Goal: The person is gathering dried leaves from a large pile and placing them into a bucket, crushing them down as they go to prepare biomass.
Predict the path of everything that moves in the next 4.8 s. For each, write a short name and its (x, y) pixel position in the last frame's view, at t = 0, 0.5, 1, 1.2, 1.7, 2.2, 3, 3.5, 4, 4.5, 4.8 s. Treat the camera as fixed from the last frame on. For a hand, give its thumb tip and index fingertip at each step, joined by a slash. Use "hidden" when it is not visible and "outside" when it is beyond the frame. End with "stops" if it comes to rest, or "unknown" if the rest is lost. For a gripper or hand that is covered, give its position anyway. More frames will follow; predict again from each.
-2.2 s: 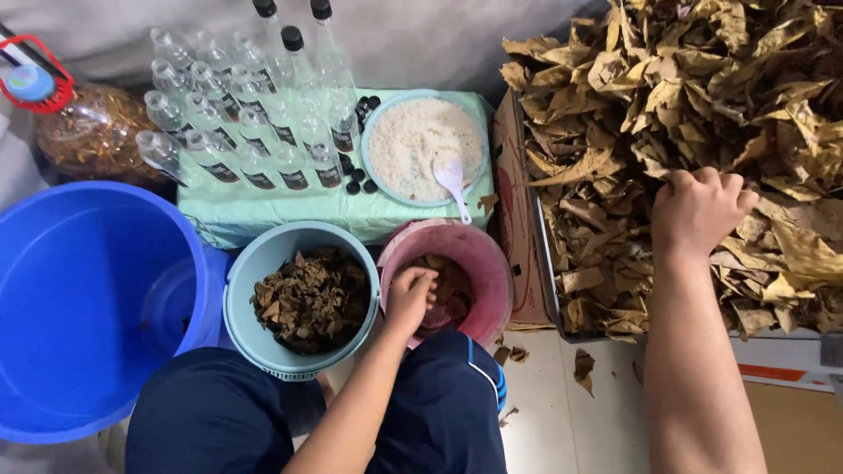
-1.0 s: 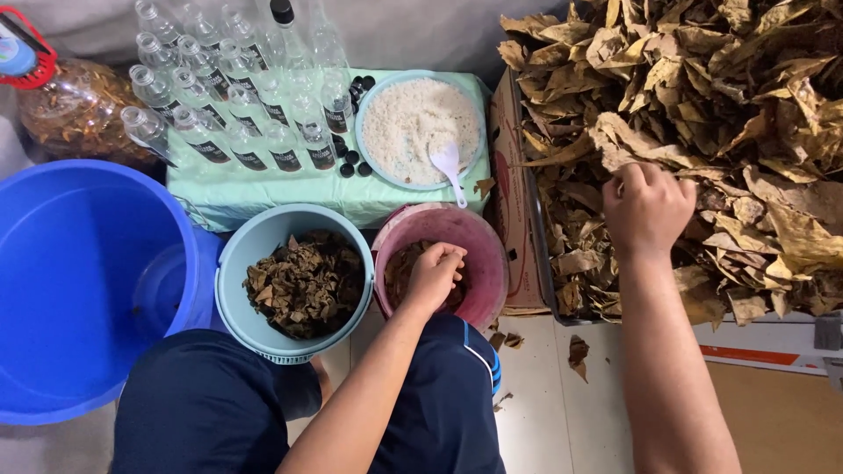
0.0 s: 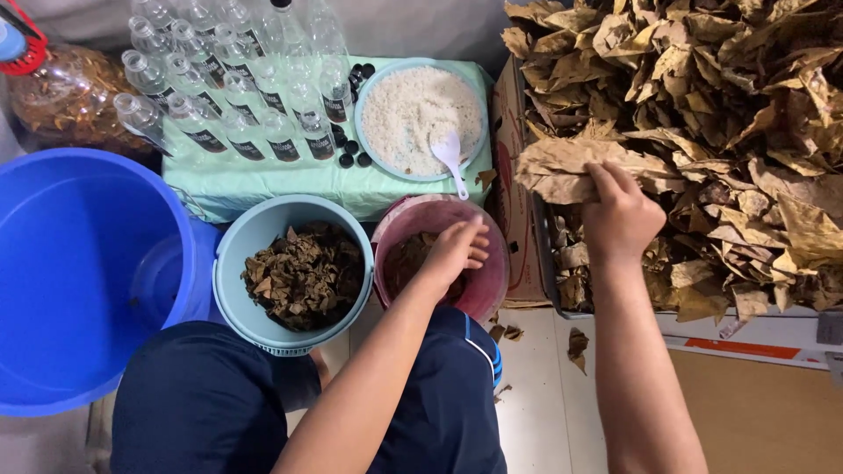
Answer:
broad tan dried leaf: (586, 167) (492, 206) (477, 224) (492, 228) (464, 221) (336, 220) (305, 234) (317, 235) (329, 237) (340, 238) (333, 233)
left hand: (481, 219)/(484, 231) (468, 193)/(499, 203) (460, 221)/(460, 218) (468, 227)/(470, 224) (438, 215)/(434, 211) (323, 192)/(336, 197) (290, 214)/(296, 236) (343, 236)/(343, 206) (302, 213)/(313, 203) (343, 225)/(356, 224) (321, 220)/(349, 232)
right hand: (593, 174)/(590, 166) (488, 239)/(490, 217) (538, 219)/(541, 222) (553, 211)/(585, 174) (532, 188)/(539, 173) (335, 237)/(336, 232) (330, 228)/(338, 204) (328, 221)/(348, 208) (309, 215)/(307, 218) (314, 225)/(313, 233) (318, 230)/(315, 220)

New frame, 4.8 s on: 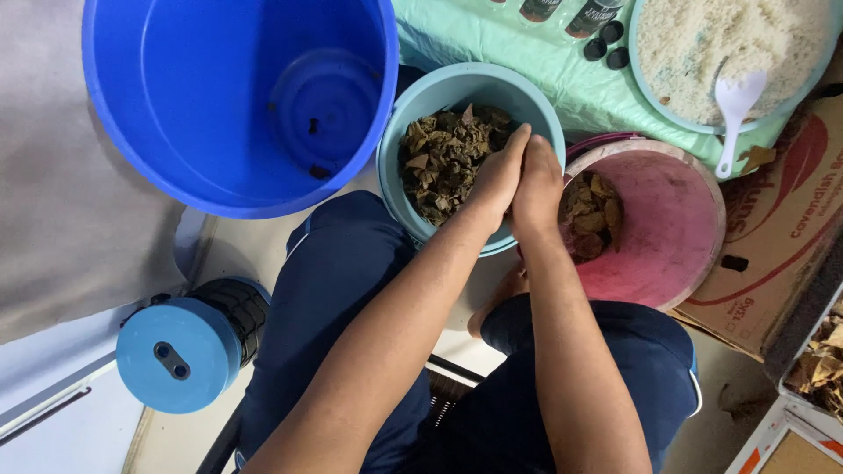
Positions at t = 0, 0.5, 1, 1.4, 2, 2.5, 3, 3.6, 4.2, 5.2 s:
broad tan dried leaf: (527, 154) (523, 138) (512, 153) (505, 164) (494, 181) hidden hidden hidden hidden hidden
left hand: (525, 131)/(533, 155) (515, 139)/(524, 158) (513, 135)/(526, 157) (501, 145)/(494, 153) (475, 169)/(473, 169) (525, 179)/(521, 187) (771, 239)/(758, 224) outside outside outside
right hand: (529, 150)/(522, 130) (514, 165)/(529, 114) (522, 153)/(495, 141) (505, 168)/(498, 146) (506, 190)/(509, 169) (685, 208)/(699, 186) outside outside outside outside

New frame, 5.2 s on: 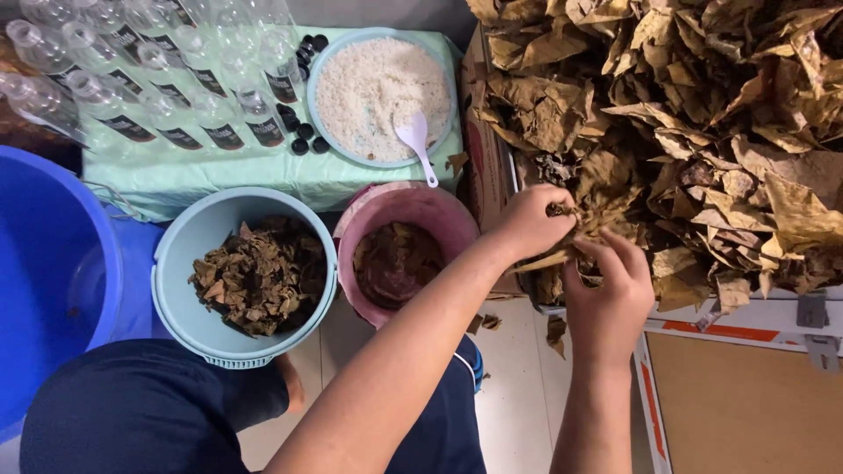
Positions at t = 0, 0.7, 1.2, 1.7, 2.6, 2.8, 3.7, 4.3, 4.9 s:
long yellow-brown dried leaf: (587, 226) (565, 209) (562, 194) (533, 194) (284, 230) (313, 233) (318, 257) (366, 243) (331, 269)
left hand: (568, 217)/(572, 219) (543, 231)/(552, 225) (549, 206)/(544, 172) (440, 168)/(465, 168) (216, 220)/(273, 212) (240, 218)/(270, 236) (174, 230)/(235, 228) (306, 245)/(315, 231) (281, 235)/(293, 261)
right hand: (575, 252)/(581, 244) (566, 261)/(569, 151) (576, 222)/(574, 191) (544, 214)/(540, 188) (245, 266)/(251, 259) (252, 260)/(258, 261) (262, 271)/(269, 251) (325, 238)/(336, 204) (278, 257)/(272, 248)

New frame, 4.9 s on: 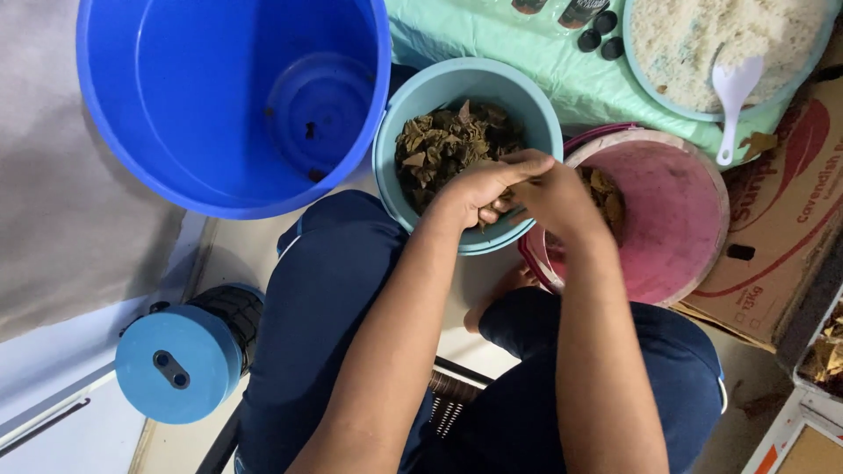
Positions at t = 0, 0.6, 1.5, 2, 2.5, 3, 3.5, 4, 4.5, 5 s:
long yellow-brown dried leaf: (507, 198) (510, 165) hidden hidden (478, 168) (478, 166) hidden hidden hidden hidden
left hand: (549, 161)/(526, 189) (493, 140)/(491, 114) (503, 143)/(512, 89) (482, 130)/(491, 129) (466, 143)/(476, 148) (458, 149)/(453, 148) (545, 183)/(538, 183) (829, 174)/(795, 137) outside outside/(800, 132)
right hand: (512, 176)/(504, 159) (548, 154)/(502, 159) (509, 158)/(504, 132) (516, 161)/(488, 186) (479, 170)/(476, 166) (477, 172)/(482, 167) (835, 216)/outside outside outside outside

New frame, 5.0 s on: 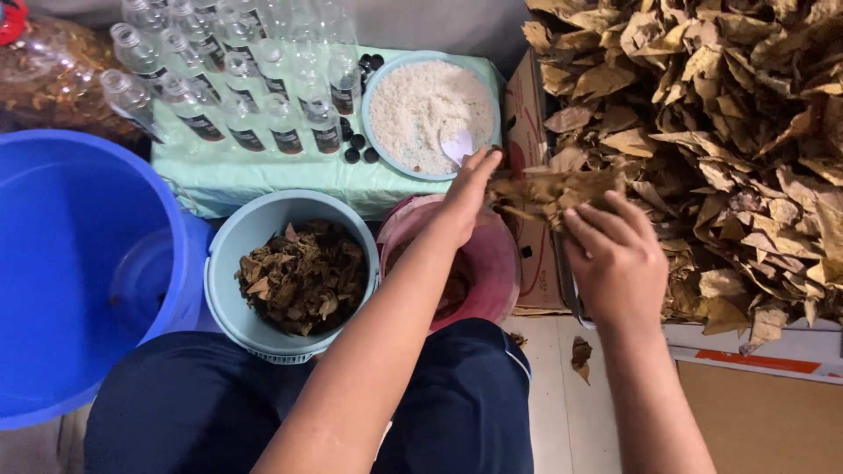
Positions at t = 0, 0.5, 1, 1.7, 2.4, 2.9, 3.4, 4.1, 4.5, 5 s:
large crinkled brown dried leaf: (553, 194) (434, 182) (325, 220) (301, 235) (350, 224) (333, 229) (338, 232) (345, 237) (329, 251) (335, 271)
left hand: (495, 149)/(480, 151) (383, 167)/(401, 162) (286, 187)/(303, 198) (210, 202)/(261, 231) (303, 217)/(318, 214) (320, 233)/(328, 232) (297, 215)/(300, 219) (308, 233)/(328, 247) (313, 241)/(329, 249) (295, 247)/(312, 260)
right hand: (575, 232)/(569, 215) (423, 236)/(417, 228) (309, 258)/(304, 253) (261, 266)/(245, 239) (291, 217)/(326, 195) (319, 247)/(295, 221) (320, 253)/(306, 229) (323, 240)/(323, 217) (316, 253)/(295, 237) (318, 231)/(314, 243)

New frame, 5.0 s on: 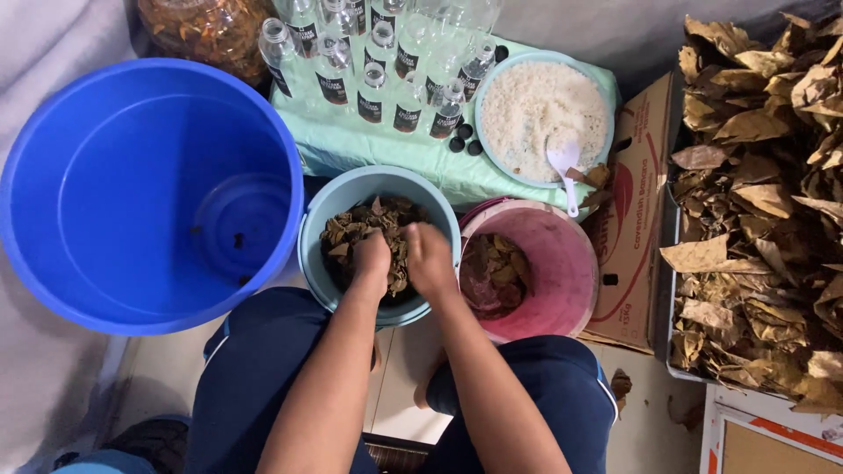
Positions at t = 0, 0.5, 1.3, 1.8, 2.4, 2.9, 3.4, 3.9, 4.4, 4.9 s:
small brown leaf scraps: (590, 178) (580, 180) (578, 202) (576, 215) (543, 196) (432, 240) hidden hidden hidden hidden
flat triangular tan leaf piece: (695, 254) (695, 254) (695, 254) (695, 254) (695, 254) (695, 254) (695, 254) (695, 254) (679, 254) (653, 218)
left hand: (375, 228)/(385, 243) (397, 235)/(375, 238) (394, 234)/(374, 231) (395, 233)/(376, 228) (441, 212)/(437, 212) (418, 215)/(447, 222) (450, 220)/(449, 231) (417, 227)/(432, 217) (382, 221)/(394, 252) (403, 233)/(413, 233)
right hand: (415, 220)/(403, 231) (579, 197)/(592, 186) (595, 212)/(584, 197) (598, 216)/(586, 217) (540, 208)/(533, 194) (443, 239)/(435, 239) (434, 257)/(439, 224) (555, 251)/(578, 222) (654, 263)/(671, 267) (665, 218)/(675, 217)

